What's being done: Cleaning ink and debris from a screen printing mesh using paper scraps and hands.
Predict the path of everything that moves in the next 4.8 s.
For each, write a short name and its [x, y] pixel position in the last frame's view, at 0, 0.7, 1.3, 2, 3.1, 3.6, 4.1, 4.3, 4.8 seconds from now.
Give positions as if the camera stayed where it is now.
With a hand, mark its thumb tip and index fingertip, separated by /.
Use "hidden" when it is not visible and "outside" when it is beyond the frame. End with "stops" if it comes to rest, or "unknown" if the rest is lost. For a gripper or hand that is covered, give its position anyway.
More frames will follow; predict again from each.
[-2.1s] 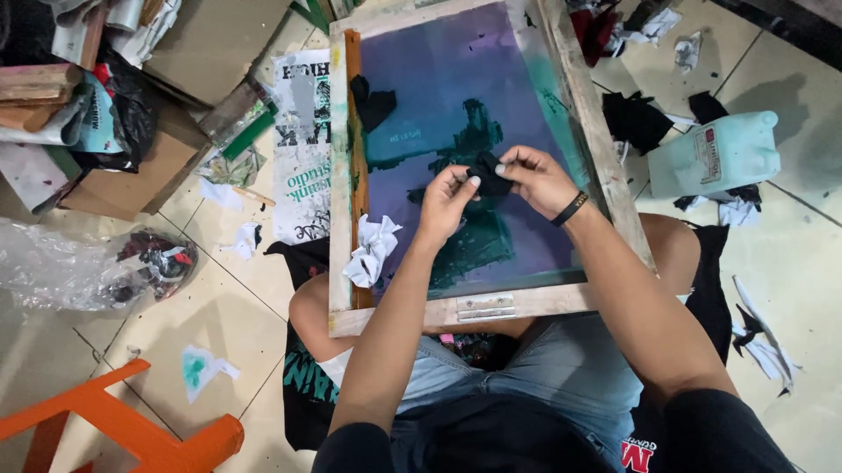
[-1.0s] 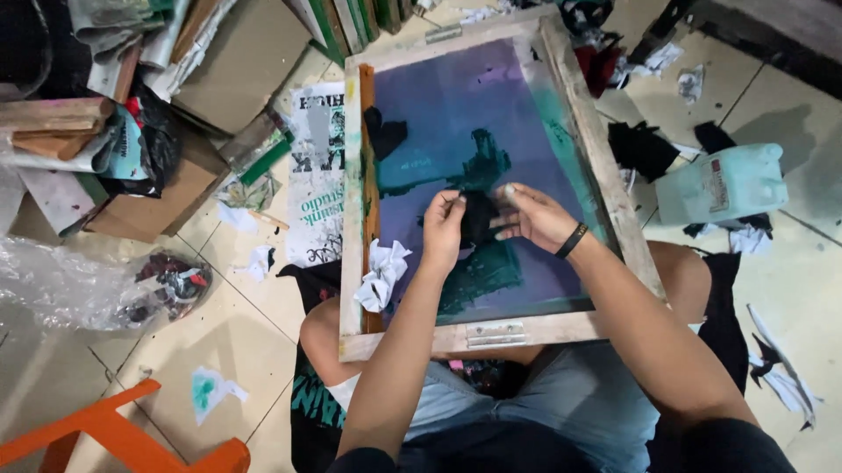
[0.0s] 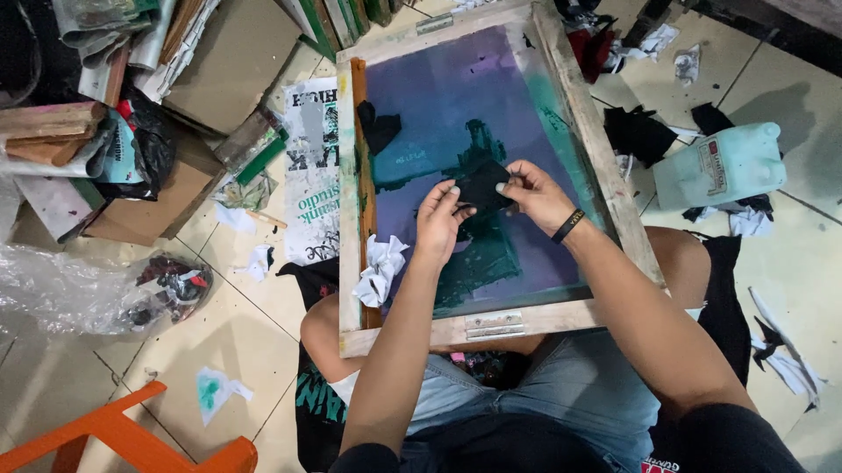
small black cloth scrap: [482, 188] [501, 197] [481, 183] [483, 195] [474, 193] [479, 184] [490, 198] stops
left hand: [455, 192]/[458, 185] [489, 204]/[488, 186] [469, 191]/[467, 191] [464, 191]/[470, 188] [452, 182]/[457, 189] [458, 184]/[456, 168] [468, 202]/[467, 199] [469, 201]/[473, 200] [495, 206]/[484, 183]
right hand: [500, 187]/[502, 179] [506, 176]/[495, 183] [483, 191]/[492, 170] [482, 204]/[475, 182] [496, 191]/[481, 179] [498, 192]/[490, 174] [500, 189]/[496, 179] [501, 187]/[495, 176] [499, 184]/[500, 171]

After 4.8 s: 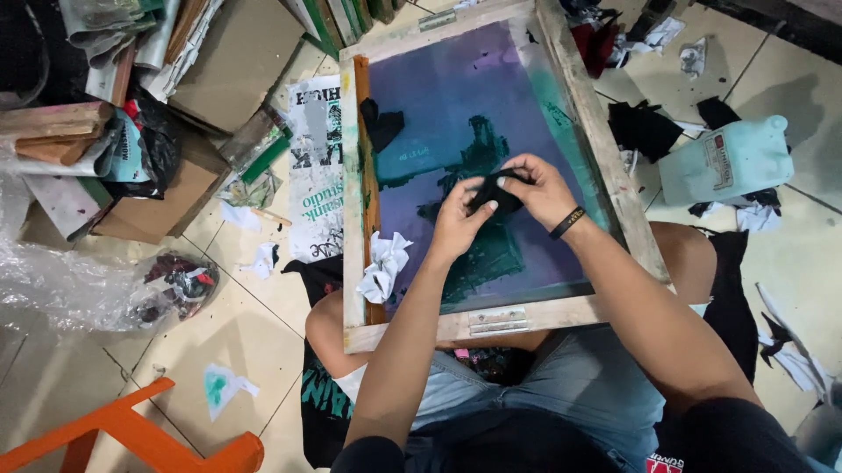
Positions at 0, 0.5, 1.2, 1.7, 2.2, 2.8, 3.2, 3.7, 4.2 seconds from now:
small black cloth scrap: [497, 193] [495, 195] [547, 183] [520, 196] [495, 189] [533, 187] [516, 198] [510, 212] [550, 273]
dark green ink-soaked scrap: hidden hidden hidden [448, 185] [444, 188] [435, 204] stops
left hand: [496, 202]/[485, 180] [483, 197]/[484, 188] [465, 181]/[476, 162] [472, 208]/[479, 198] [473, 212]/[473, 203] [492, 216]/[496, 204] stops
right hand: [500, 181]/[501, 168] [502, 190]/[499, 173] [547, 191]/[549, 167] [520, 204]/[514, 191] [494, 188]/[489, 183] [535, 189]/[529, 182] [513, 197]/[510, 192] [514, 213]/[513, 210] [551, 278]/[544, 273]

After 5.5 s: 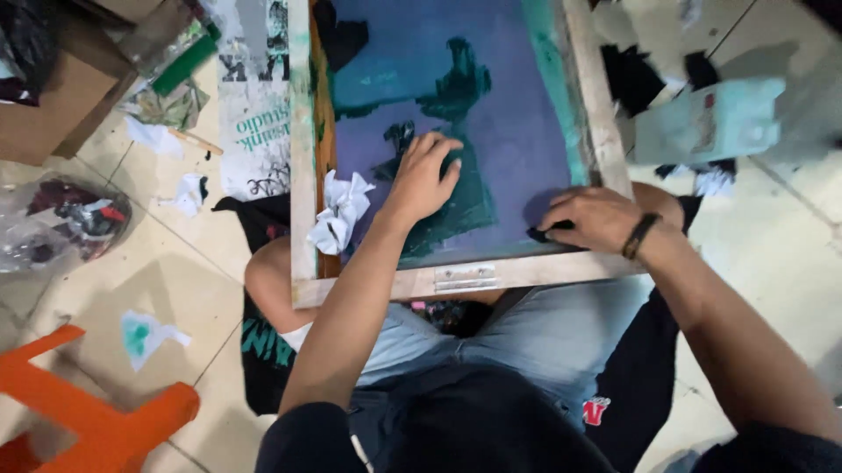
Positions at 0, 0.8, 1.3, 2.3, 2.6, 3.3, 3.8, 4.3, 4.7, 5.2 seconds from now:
small black cloth scrap: [546, 231] [518, 237] [516, 152] [511, 159] [510, 158] [510, 157] [535, 225] [499, 241] [501, 200] [467, 134]
dark green ink-soaked scrap: [400, 142] [404, 144] [403, 147] [398, 151] [398, 149] [399, 149] [408, 146] [415, 155] [405, 142] [442, 188]
left hand: [457, 160]/[461, 146] [467, 167]/[470, 143] [467, 169]/[475, 154] [461, 168]/[470, 156] [461, 169]/[470, 155] [461, 169]/[470, 154] [473, 180]/[483, 163] [499, 202]/[507, 176] [459, 165]/[453, 137] [433, 157]/[426, 150]
right hand: [549, 232]/[542, 230] [507, 247]/[500, 231] [510, 144]/[510, 140] [508, 148]/[507, 146] [508, 148]/[507, 148] [506, 149]/[506, 147] [538, 232]/[525, 227] [499, 254]/[495, 253] [507, 202]/[505, 203] [468, 131]/[470, 134]

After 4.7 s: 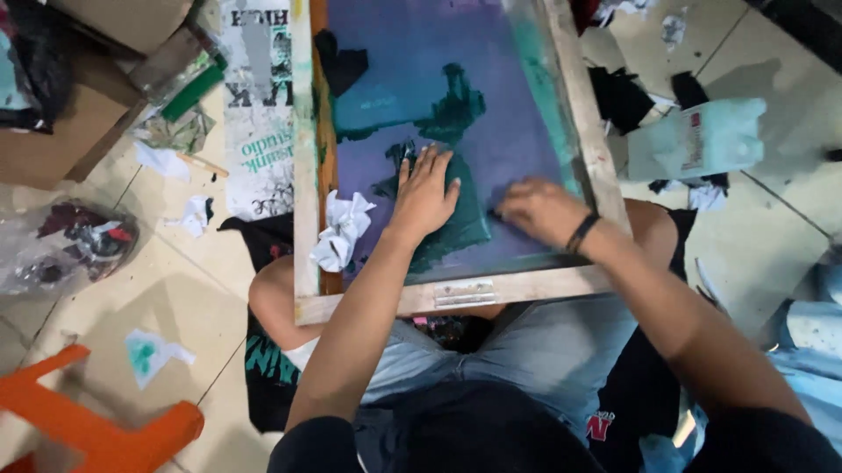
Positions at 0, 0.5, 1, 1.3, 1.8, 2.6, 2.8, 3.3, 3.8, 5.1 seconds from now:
small black cloth scrap: [497, 214] [464, 151] [532, 147] [520, 126] [513, 147] [508, 150] [508, 148] [505, 151] [504, 153] [493, 161]
dark green ink-soaked scrap: [404, 159] [439, 203] [441, 202] [441, 200] [395, 185] [434, 196] [427, 185] [413, 160] hidden [428, 177]
left hand: [457, 181]/[451, 154] [431, 173]/[424, 166] [429, 173]/[427, 164] [439, 173]/[448, 161] [450, 181]/[453, 130] [432, 211]/[428, 194] [419, 189]/[426, 180] [445, 190]/[437, 171] [450, 177]/[433, 192] [435, 180]/[438, 189]
right hand: [504, 216]/[502, 217] [465, 148]/[467, 150] [532, 143]/[530, 145] [520, 114]/[518, 102] [512, 146]/[507, 134] [506, 146]/[500, 133] [506, 146]/[501, 134] [502, 146]/[499, 136] [502, 145]/[497, 137] [488, 150]/[484, 141]

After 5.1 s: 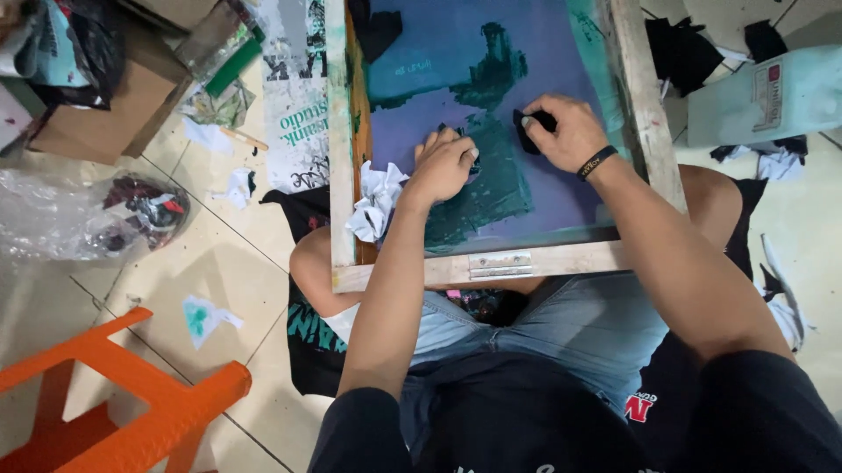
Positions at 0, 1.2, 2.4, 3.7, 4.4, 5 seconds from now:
dark green ink-soaked scrap: [463, 147] [461, 148] hidden hidden [473, 161] [474, 158]

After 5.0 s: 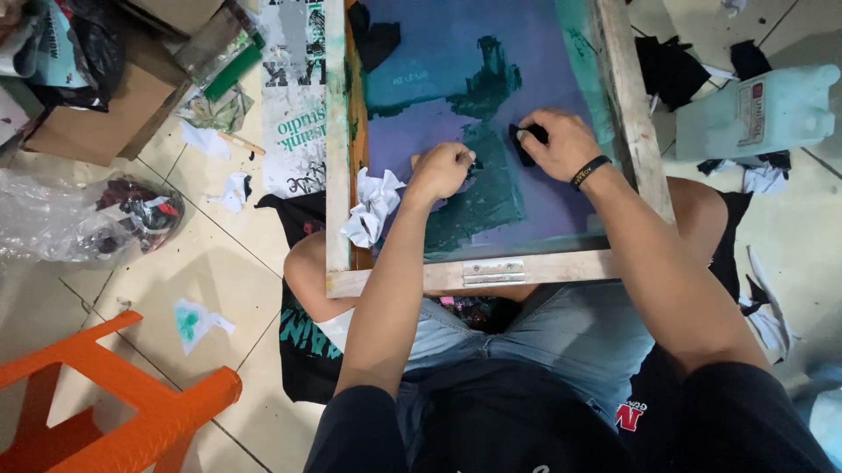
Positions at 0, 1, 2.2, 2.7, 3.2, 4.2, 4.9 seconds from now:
small black cloth scrap: [526, 142] [523, 143] [525, 143] [526, 145] [527, 143] [527, 149] [547, 136]
dark green ink-soaked scrap: [470, 166] hidden [472, 173] [472, 175] [472, 141] [490, 137] [486, 133]
left hand: [467, 150]/[472, 161] [485, 154]/[471, 169] [483, 157]/[479, 157] [480, 157]/[479, 157] [479, 140]/[491, 122] [496, 160]/[483, 166] [494, 155]/[488, 161]
right hand: [522, 130]/[522, 124] [518, 133]/[518, 125] [521, 133]/[519, 126] [521, 137]/[520, 128] [524, 136]/[522, 125] [521, 142]/[516, 132] [549, 122]/[545, 113]

